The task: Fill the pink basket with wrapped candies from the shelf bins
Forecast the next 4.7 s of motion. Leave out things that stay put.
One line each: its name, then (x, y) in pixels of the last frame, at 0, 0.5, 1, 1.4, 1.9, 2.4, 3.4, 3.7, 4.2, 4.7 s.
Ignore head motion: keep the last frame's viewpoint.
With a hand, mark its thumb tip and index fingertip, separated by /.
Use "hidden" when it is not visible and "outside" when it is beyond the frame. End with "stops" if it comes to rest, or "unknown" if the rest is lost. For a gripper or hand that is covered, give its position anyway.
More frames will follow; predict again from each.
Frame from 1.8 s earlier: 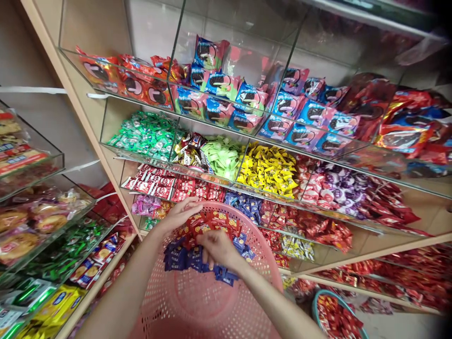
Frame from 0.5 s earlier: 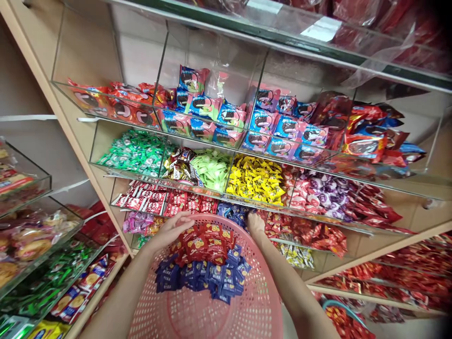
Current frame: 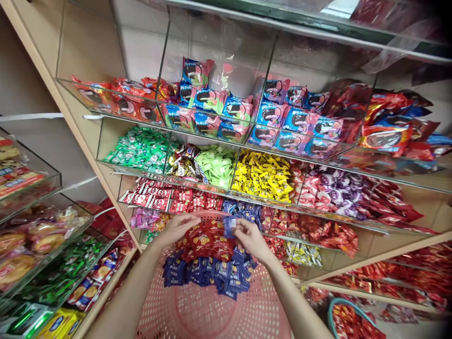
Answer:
pink perforated plastic basket: (209, 286) (209, 285) (210, 284) (209, 287) (207, 292) (209, 296) (208, 294) (207, 292) (210, 291) (213, 289)
small blue wrapped candy: (230, 227) (199, 237) (195, 241) (198, 241) (201, 236) (221, 252) hidden hidden hidden hidden
left hand: (199, 221)/(201, 222) (197, 228)/(198, 230) (198, 222)/(202, 225) (200, 228)/(197, 234) (200, 225)/(201, 228) (199, 220)/(203, 222) (199, 222)/(201, 225) (199, 221)/(203, 224) (199, 218)/(191, 211) (193, 217)/(192, 216)
right hand: (233, 229)/(230, 228) (206, 236)/(195, 253) (205, 240)/(204, 245) (207, 240)/(207, 244) (207, 236)/(206, 236) (219, 259)/(218, 255) (212, 274)/(210, 265) (208, 276)/(210, 262) (261, 224)/(258, 223) (261, 223)/(259, 222)

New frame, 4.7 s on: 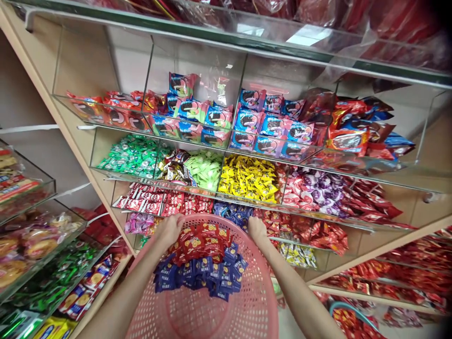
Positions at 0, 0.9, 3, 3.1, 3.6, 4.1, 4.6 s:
pink perforated plastic basket: (202, 290) (193, 282) (197, 297) stops
small blue wrapped candy: hidden (184, 243) (229, 257) stops
left hand: (184, 220)/(183, 219) (184, 229)/(181, 237) (189, 227)/(187, 232) stops
right hand: (251, 224)/(250, 224) (189, 245)/(194, 249) (224, 264)/(233, 260) (223, 264)/(232, 261) (223, 264)/(233, 262) (225, 263)/(236, 261) (225, 264)/(236, 268)

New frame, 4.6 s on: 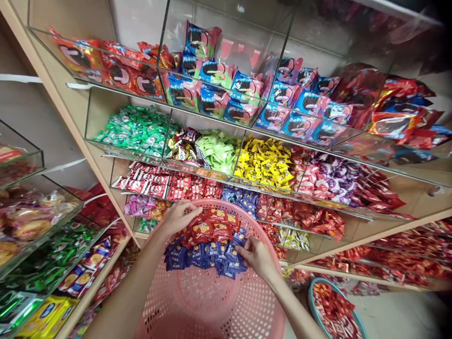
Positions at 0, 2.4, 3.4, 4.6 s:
pink perforated plastic basket: (210, 278) (214, 265) (212, 263) (211, 267)
right hand: (235, 247)/(246, 251) (212, 216)/(210, 218) (211, 218)/(212, 227) (209, 219)/(209, 232)

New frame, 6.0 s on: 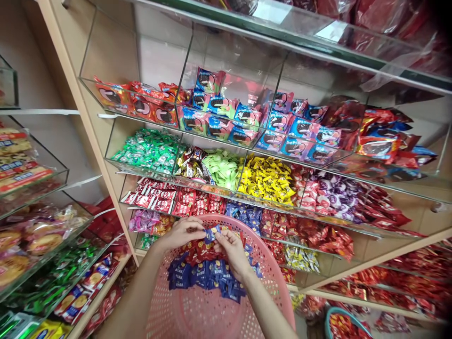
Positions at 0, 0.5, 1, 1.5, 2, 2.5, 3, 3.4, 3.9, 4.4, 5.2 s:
small blue wrapped candy: (213, 234) (209, 239) (210, 244) (210, 247) (258, 265) (258, 262) (256, 261) (256, 263) hidden hidden hidden
right hand: (217, 234)/(217, 238) (217, 233)/(215, 230) (215, 240)/(214, 231) (214, 240)/(216, 232) (260, 261)/(261, 259) (260, 261)/(258, 253) (260, 260)/(258, 253) (262, 262)/(261, 259) (258, 267)/(255, 257) (259, 264)/(258, 265) (255, 263)/(257, 266)

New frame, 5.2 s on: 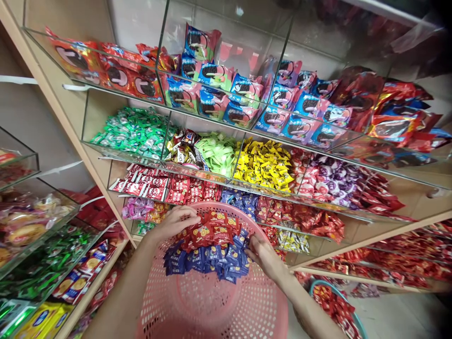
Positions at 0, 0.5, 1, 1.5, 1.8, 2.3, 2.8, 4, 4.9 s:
pink perforated plastic basket: (212, 280) (211, 279) (211, 283) (212, 282) (211, 282) (210, 282) (211, 281) (213, 269) (217, 269)
right hand: (249, 248)/(250, 251) (248, 250)/(249, 251) (255, 273)/(250, 274) unknown

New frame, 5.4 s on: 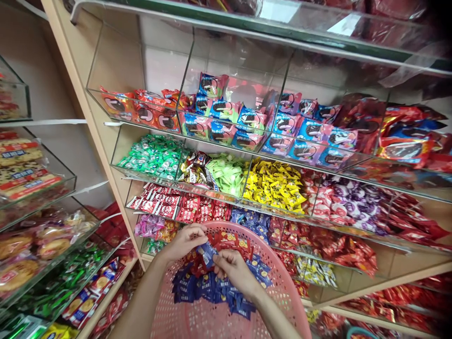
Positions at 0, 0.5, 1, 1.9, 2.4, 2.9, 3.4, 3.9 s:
pink perforated plastic basket: (228, 296) (226, 296) (226, 302) (222, 305) (219, 311) (222, 310) (221, 307) (220, 303)
small blue wrapped candy: (208, 253) (211, 245) (212, 242) (209, 243) (238, 231) (250, 275) (245, 280) (241, 276)
right hand: (213, 254)/(215, 271) (218, 249)/(216, 262) (210, 256)/(210, 266) (219, 249)/(216, 248) (247, 240)/(247, 243) (256, 275)/(260, 282) (248, 275)/(254, 285) (245, 268)/(252, 277)

